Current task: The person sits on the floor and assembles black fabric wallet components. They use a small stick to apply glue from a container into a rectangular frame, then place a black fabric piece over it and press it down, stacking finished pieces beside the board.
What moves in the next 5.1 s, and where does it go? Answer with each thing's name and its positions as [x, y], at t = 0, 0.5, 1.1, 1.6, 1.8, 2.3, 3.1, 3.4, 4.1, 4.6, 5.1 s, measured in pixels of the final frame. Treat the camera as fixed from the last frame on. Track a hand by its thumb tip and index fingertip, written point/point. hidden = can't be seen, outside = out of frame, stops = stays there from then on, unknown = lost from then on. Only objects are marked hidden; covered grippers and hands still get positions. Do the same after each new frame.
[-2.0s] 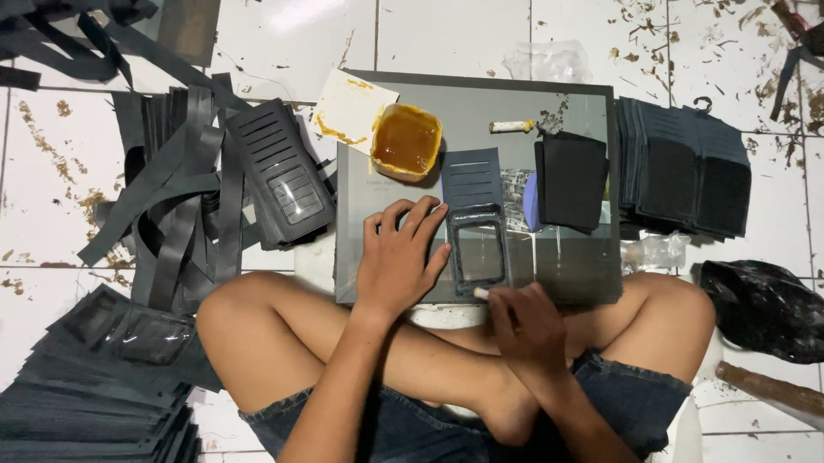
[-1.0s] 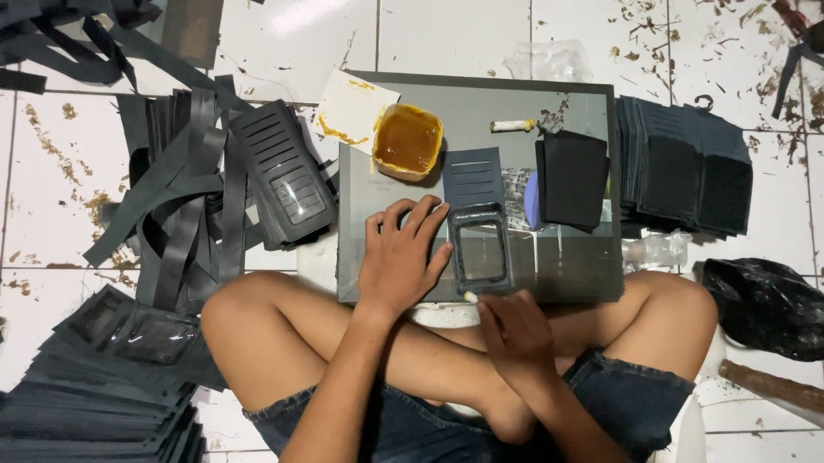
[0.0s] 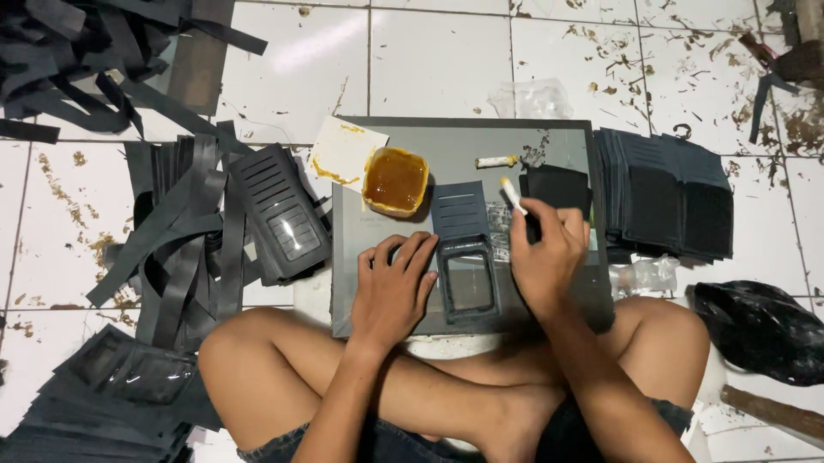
small white glue stick: [512, 195] [502, 171] [508, 174] stops
black rectangular fabric piece: [559, 190] [559, 190] [559, 190] [562, 211] [566, 219] [542, 303] [570, 350] [536, 351] [469, 355] [501, 347] [469, 305]
black rectangular fabric piece: hidden hidden hidden hidden hidden hidden hidden [552, 347] [562, 202] [556, 213] [556, 213]
left hand: [435, 274]/[437, 238] [434, 269]/[436, 236] [431, 270]/[433, 252] [413, 279]/[416, 266] [419, 281]/[421, 267] [518, 356]/[519, 344] [556, 387]/[558, 371] [518, 364]/[518, 364] [447, 362]/[452, 364] [514, 404]/[518, 381] [444, 313]/[443, 310]
right hand: [518, 214]/[523, 205] [506, 185]/[512, 170] [529, 227]/[532, 215] [533, 239]/[560, 224] [553, 245]/[567, 232] [561, 341]/[559, 326] [554, 374]/[543, 366] [565, 366]/[560, 359] [551, 220]/[561, 221] [501, 351]/[511, 361] [483, 300]/[485, 294]

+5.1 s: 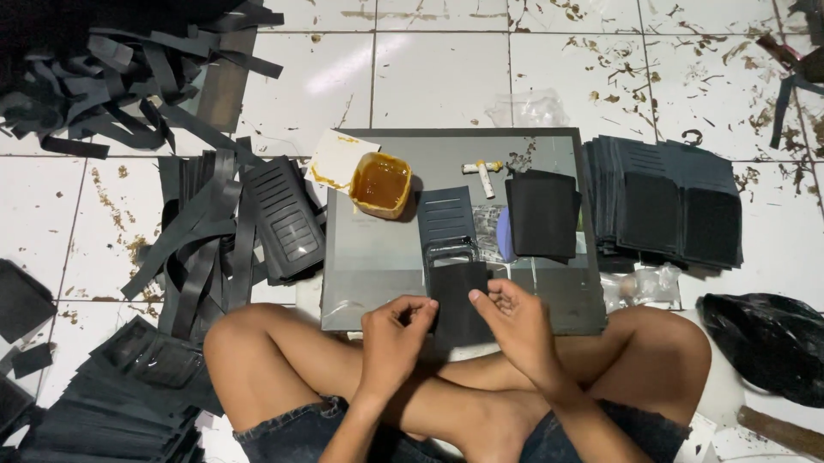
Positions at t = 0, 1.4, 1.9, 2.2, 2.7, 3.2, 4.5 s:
black rectangular fabric piece: [460, 304] [454, 281] stops
left hand: [430, 309]/[432, 307] [430, 287]/[419, 293] [431, 285]/[421, 244] [431, 283]/[420, 245] [431, 283]/[420, 245] [431, 284]/[419, 246] [432, 286]/[425, 251]
right hand: [475, 300]/[479, 295] [475, 273]/[487, 289] [476, 274]/[488, 288] [477, 273]/[489, 287] [477, 274]/[489, 286] [477, 275]/[497, 284] [467, 296]/[463, 261]

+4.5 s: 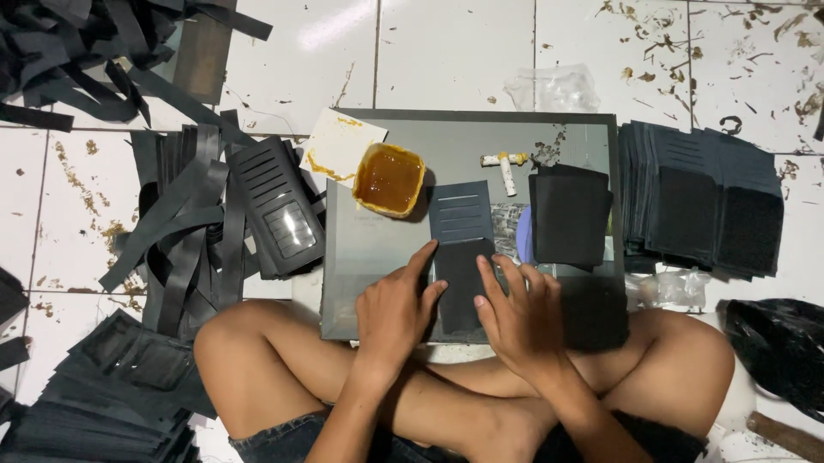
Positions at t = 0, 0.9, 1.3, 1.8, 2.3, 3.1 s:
left hand: [441, 286]/[433, 246] [434, 263]/[433, 251] [433, 262]/[430, 248] [425, 267]/[434, 238] [441, 277]/[439, 244] [429, 259]/[435, 243]
right hand: [479, 297]/[475, 259] [472, 351]/[448, 317] [461, 372]/[454, 328] [477, 327]/[480, 288] [473, 304]/[489, 261] [462, 293]/[466, 250]

